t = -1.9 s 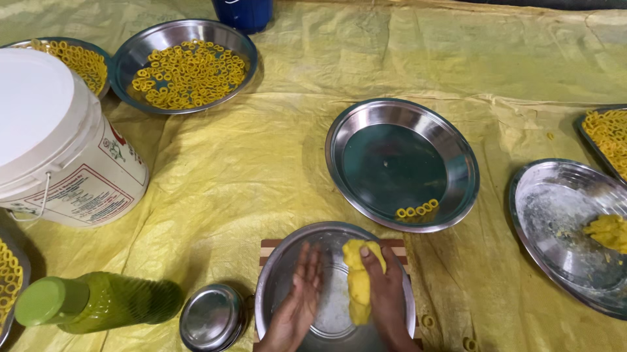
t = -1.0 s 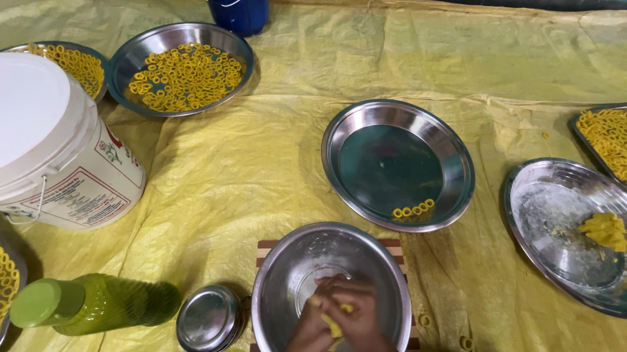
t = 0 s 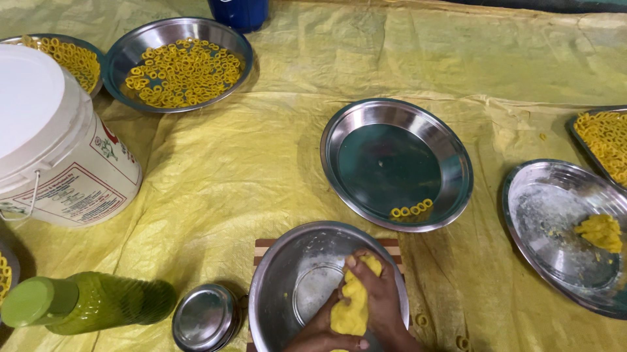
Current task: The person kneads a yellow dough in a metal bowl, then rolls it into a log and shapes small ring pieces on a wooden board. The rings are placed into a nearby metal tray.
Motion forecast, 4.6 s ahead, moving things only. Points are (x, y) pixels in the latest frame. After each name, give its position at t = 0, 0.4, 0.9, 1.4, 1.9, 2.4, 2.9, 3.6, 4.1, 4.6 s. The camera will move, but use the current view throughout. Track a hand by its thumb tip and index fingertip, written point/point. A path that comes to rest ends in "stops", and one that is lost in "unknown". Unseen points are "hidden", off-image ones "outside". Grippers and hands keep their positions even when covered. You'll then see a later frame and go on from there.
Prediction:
yellow dough lump: (353, 301) (321, 277) (345, 286) (344, 281) (301, 292) (296, 285) (363, 280) (338, 285) (359, 296) (352, 307)
left hand: (366, 344)/(356, 281) (348, 312)/(311, 250) (355, 316)/(326, 262) (343, 315)/(345, 290) (279, 279)/(306, 256) (303, 278)/(292, 256) (282, 270)/(321, 245) (350, 319)/(327, 257) (375, 342)/(323, 256) (372, 348)/(371, 321)
right hand: (353, 260)/(352, 260) (335, 263)/(338, 237) (325, 271)/(333, 263) (392, 245)/(366, 249) (312, 311)/(312, 271) (330, 269)/(334, 244) (373, 251)/(363, 244) (321, 292)/(334, 248) (382, 242)/(367, 256) (351, 275)/(342, 276)

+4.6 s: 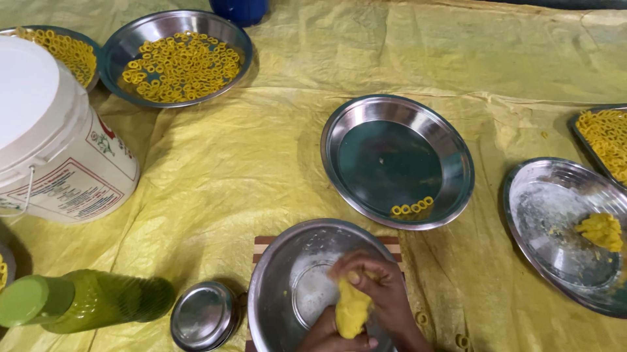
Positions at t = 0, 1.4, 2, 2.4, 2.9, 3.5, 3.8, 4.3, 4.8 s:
yellow dough lump: (352, 307) (330, 283) (353, 288) (343, 291) (359, 284) (356, 290) (368, 285) (355, 287) (318, 277)
left hand: (371, 348)/(370, 321) (356, 327)/(339, 271) (361, 333)/(355, 286) (357, 330)/(355, 297) (367, 340)/(361, 292) (366, 339)/(368, 302) (360, 341)/(363, 295) (315, 289)/(336, 277) (269, 283)/(299, 254)
right hand: (351, 275)/(342, 276) (352, 252)/(340, 242) (353, 249)/(347, 261) (395, 258)/(344, 231) (379, 256)/(347, 275) (356, 282)/(335, 273) (392, 241)/(355, 261) (366, 254)/(354, 237) (296, 306)/(325, 239)

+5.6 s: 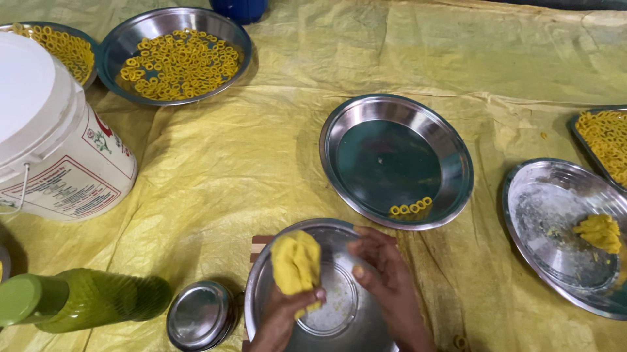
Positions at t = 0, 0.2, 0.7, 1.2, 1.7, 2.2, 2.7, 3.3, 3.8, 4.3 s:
yellow dough lump: (296, 266) (342, 297) (348, 300) (347, 293) (323, 277) (350, 319) (345, 298) (338, 274) (350, 288) (349, 295)
left hand: (323, 296)/(312, 268) (352, 330)/(347, 289) (347, 331)/(324, 259) (362, 335)/(338, 271) (350, 319)/(321, 255) (369, 350)/(350, 275) (363, 335)/(341, 262) (349, 322)/(323, 260) (353, 328)/(325, 270) (360, 338)/(338, 264)
right hand: (357, 267)/(357, 231) (358, 275)/(326, 250) (362, 246)/(351, 264) (349, 267)/(340, 261) (351, 260)/(337, 238) (338, 280)/(341, 300) (354, 258)/(334, 259) (376, 239)/(349, 242) (339, 260)/(341, 262) (362, 276)/(329, 255)

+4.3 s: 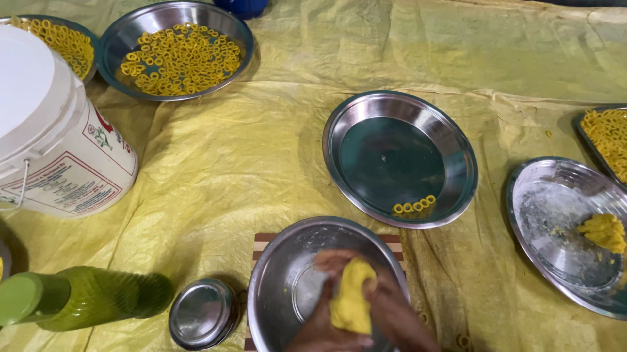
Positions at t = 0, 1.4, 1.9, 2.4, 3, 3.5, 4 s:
yellow dough lump: (353, 296) (344, 260) (328, 318) (323, 316) (325, 304) (324, 332) (322, 295)
steel mixing bowl: (328, 290) (328, 290) (331, 315) (332, 308) (332, 301) (329, 305) (332, 307)
left hand: (363, 340)/(341, 264) (306, 267)/(302, 253) (271, 293)/(269, 264) (270, 301)/(268, 279) stops
right hand: (368, 279)/(333, 256) (328, 272)/(334, 254) (343, 286)/(359, 276) (305, 281)/(336, 256) (307, 259)/(315, 262) outside/(319, 315) (329, 293)/(324, 272)

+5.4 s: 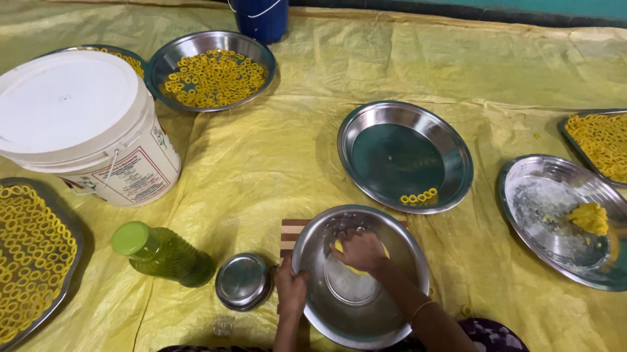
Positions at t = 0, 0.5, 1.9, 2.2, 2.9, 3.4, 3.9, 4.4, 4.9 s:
yellow dough lump: (357, 254) (348, 290) (360, 262) (360, 262) (352, 264) (349, 254) (349, 291) (347, 261) (330, 292)
right hand: (333, 246)/(346, 241) (340, 311)/(339, 269) (345, 303)/(324, 284) (344, 303)/(323, 279) (345, 297)/(339, 252) (338, 257)/(343, 239) (345, 314)/(344, 292) (351, 266)/(338, 251) (350, 298)/(341, 287)

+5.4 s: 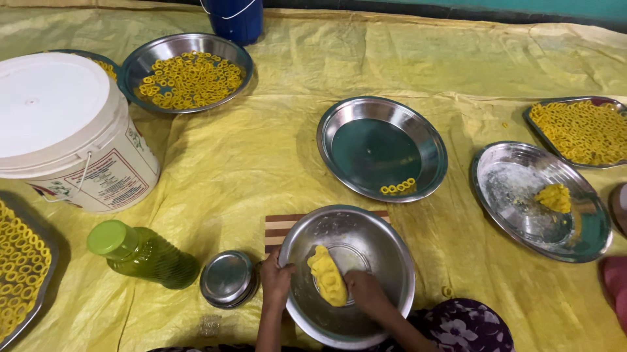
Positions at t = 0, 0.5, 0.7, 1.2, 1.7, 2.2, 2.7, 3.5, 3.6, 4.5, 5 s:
left hand: (294, 266)/(292, 246) (295, 267)/(293, 249) (294, 267)/(292, 249) (293, 269)/(292, 252) (294, 268)/(292, 251) (294, 268)/(292, 252) (295, 268)/(293, 250) (378, 249)/(354, 233) (401, 263)/(375, 237) (317, 239)/(311, 225) (357, 259)/(353, 253)
right hand: (354, 280)/(349, 281) (361, 269)/(353, 263) (352, 273)/(344, 270) (358, 263)/(350, 239) (357, 256)/(352, 235) (352, 260)/(350, 230) (316, 249)/(327, 230) (391, 230)/(343, 219) (384, 232)/(337, 221) (401, 239)/(364, 216) (393, 278)/(380, 224)

